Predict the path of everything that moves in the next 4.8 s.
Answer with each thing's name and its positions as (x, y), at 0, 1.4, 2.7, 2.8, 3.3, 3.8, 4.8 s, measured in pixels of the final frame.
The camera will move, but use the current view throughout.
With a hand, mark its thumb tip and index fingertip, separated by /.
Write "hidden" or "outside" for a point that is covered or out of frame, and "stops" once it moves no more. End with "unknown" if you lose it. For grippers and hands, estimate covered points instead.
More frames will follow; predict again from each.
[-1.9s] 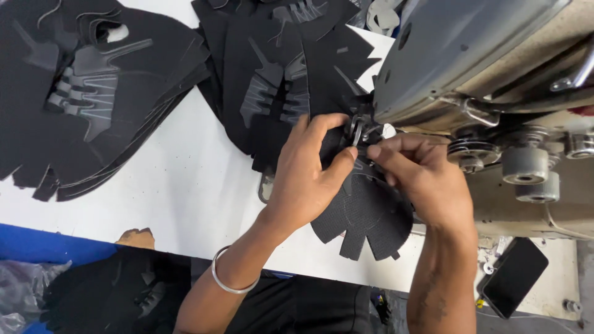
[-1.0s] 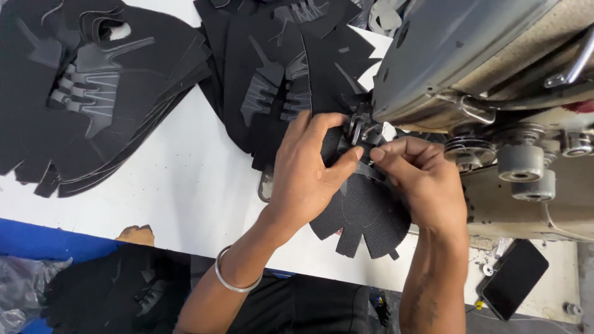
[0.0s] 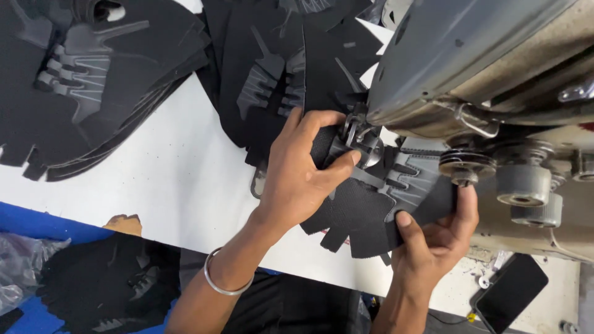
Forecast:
black shoe upper with grey overlays: (362, 176) (334, 155) (354, 161) (358, 163) (359, 159) (356, 153) (350, 158)
left hand: (353, 156)/(341, 122) (334, 148)/(351, 120) (347, 158)/(342, 131) (342, 155)/(337, 129) (341, 146)/(338, 121) (349, 158)/(348, 145) (331, 144)/(327, 124)
right hand: (399, 213)/(460, 183) (351, 167)/(377, 137) (429, 205)/(487, 177) (407, 212)/(456, 176) (392, 210)/(416, 175) (437, 192)/(481, 178) (355, 173)/(375, 152)

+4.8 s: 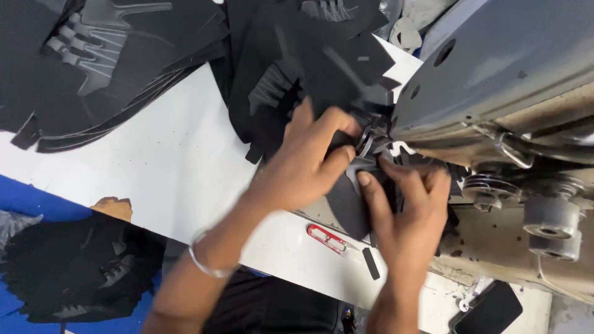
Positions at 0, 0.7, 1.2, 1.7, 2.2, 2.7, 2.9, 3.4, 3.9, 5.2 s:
black shoe upper with grey overlays: (364, 160) (361, 156) (362, 156) (355, 152) (358, 154) (361, 150) (361, 151) (359, 148) (369, 165) (354, 159)
left hand: (347, 144)/(347, 125) (358, 160)/(354, 122) (359, 157)/(355, 121) (363, 161)/(345, 114) (366, 166)/(348, 115) (372, 154)/(355, 111) (372, 154)/(357, 113) (374, 152)/(354, 111) (367, 154)/(351, 115) (352, 157)/(346, 118)
right hand: (366, 175)/(388, 157) (385, 159)/(395, 158) (394, 157)/(399, 170) (386, 151)/(395, 169) (387, 157)/(391, 163) (398, 157)/(395, 165) (402, 157)/(399, 161) (393, 156)/(396, 161) (416, 206)/(451, 178) (372, 168)/(376, 135)

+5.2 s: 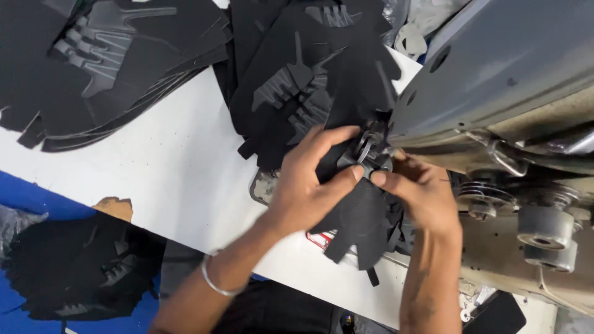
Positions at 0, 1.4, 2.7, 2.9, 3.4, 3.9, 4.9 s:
black shoe upper with grey overlays: (360, 169) (372, 175) (343, 143) (327, 146) (328, 147) (345, 143) (366, 162)
left hand: (358, 168)/(352, 128) (360, 174)/(369, 152) (359, 177)/(358, 159) (357, 182)/(358, 164) (357, 183)/(356, 164) (354, 167)/(345, 157) (351, 165)/(359, 124)
right hand: (378, 178)/(382, 143) (395, 231)/(455, 207) (419, 177)/(439, 157) (417, 169)/(434, 147) (420, 163)/(416, 154) (412, 184)/(425, 167) (374, 221)/(398, 195)

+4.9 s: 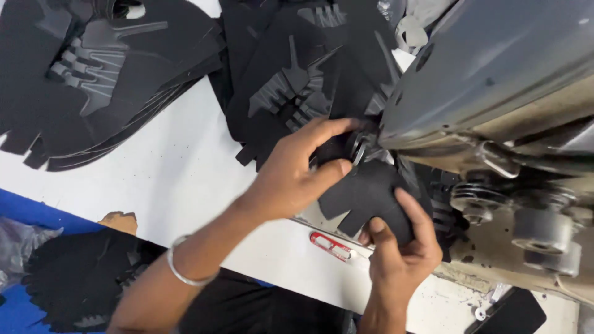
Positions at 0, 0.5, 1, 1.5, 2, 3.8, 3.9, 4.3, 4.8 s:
black shoe upper with grey overlays: (362, 158) (326, 112) stops
black shoe upper with grey overlays: (87, 65) (87, 65) (87, 65) (119, 76) hidden hidden (108, 194) (233, 209) (235, 206)
grey slotted eyelet overlay: hidden hidden hidden hidden (384, 226) (366, 230) (367, 229) (381, 229) (222, 201)
left hand: (345, 162)/(351, 120) (309, 166)/(286, 113) (265, 206)/(263, 187) (75, 80)/(10, 69) unknown
right hand: (376, 217)/(398, 190) (393, 209)/(416, 198) (416, 214)/(421, 198) (454, 220)/(467, 223) (401, 231)/(408, 236) (375, 235)/(381, 237) (378, 234)/(384, 235) (406, 234)/(409, 231) (231, 184)/(234, 180)

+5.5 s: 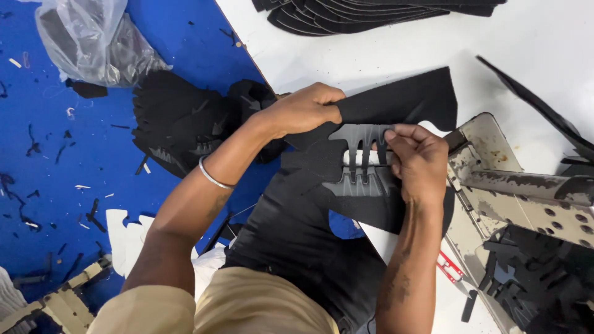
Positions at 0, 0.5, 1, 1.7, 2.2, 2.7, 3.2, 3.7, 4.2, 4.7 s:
black shoe upper with grey overlays: (367, 153) (368, 153) (368, 153) (363, 154) (463, 231) (495, 328) outside outside (472, 316) (460, 297)
grey slotted eyelet overlay: (364, 142) (365, 142) (365, 142) (373, 155) (435, 251) outside outside outside outside (455, 317)
left hand: (340, 119)/(330, 122) (353, 127)/(328, 124) (349, 135)/(341, 118) (350, 143)/(328, 122) (403, 234)/(397, 204) (456, 322)/(459, 284) outside/(470, 320) outside/(503, 317) outside/(495, 296) (456, 301)/(480, 270)
right hand: (389, 134)/(389, 132) (385, 132)/(385, 131) (383, 132)/(384, 131) (428, 168)/(480, 154) (464, 255)/(482, 227) outside outside outside outside/(502, 326) (453, 320)/(489, 311)

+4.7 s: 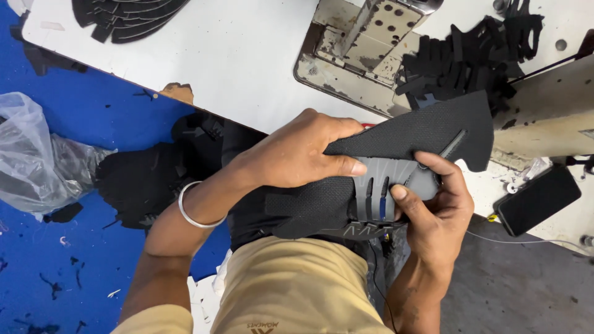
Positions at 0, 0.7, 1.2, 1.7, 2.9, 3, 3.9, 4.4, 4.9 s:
black shoe upper with grey overlays: (381, 165) (387, 170) (383, 167) (368, 159) (375, 149) (385, 140) (341, 72) (344, 51) (368, 22)
grey slotted eyelet overlay: (386, 184) (392, 191) (388, 188) (367, 181) (364, 180) (367, 174) (367, 73) (375, 51) (393, 33)
left hand: (362, 172)/(374, 132) (364, 181)/(382, 164) (362, 180)/(378, 165) (351, 171)/(371, 106) (353, 167)/(369, 155) (354, 164)/(371, 152) (362, 44)/(382, 43) (371, 22)/(383, 15) (390, 5)/outside
right hand: (395, 187)/(419, 158) (409, 187)/(419, 162) (397, 195)/(416, 161) (372, 188)/(392, 150) (372, 186)/(396, 146) (375, 187)/(401, 147) (377, 86)/(419, 44) (388, 54)/(433, 21) (426, 72)/(459, 69)

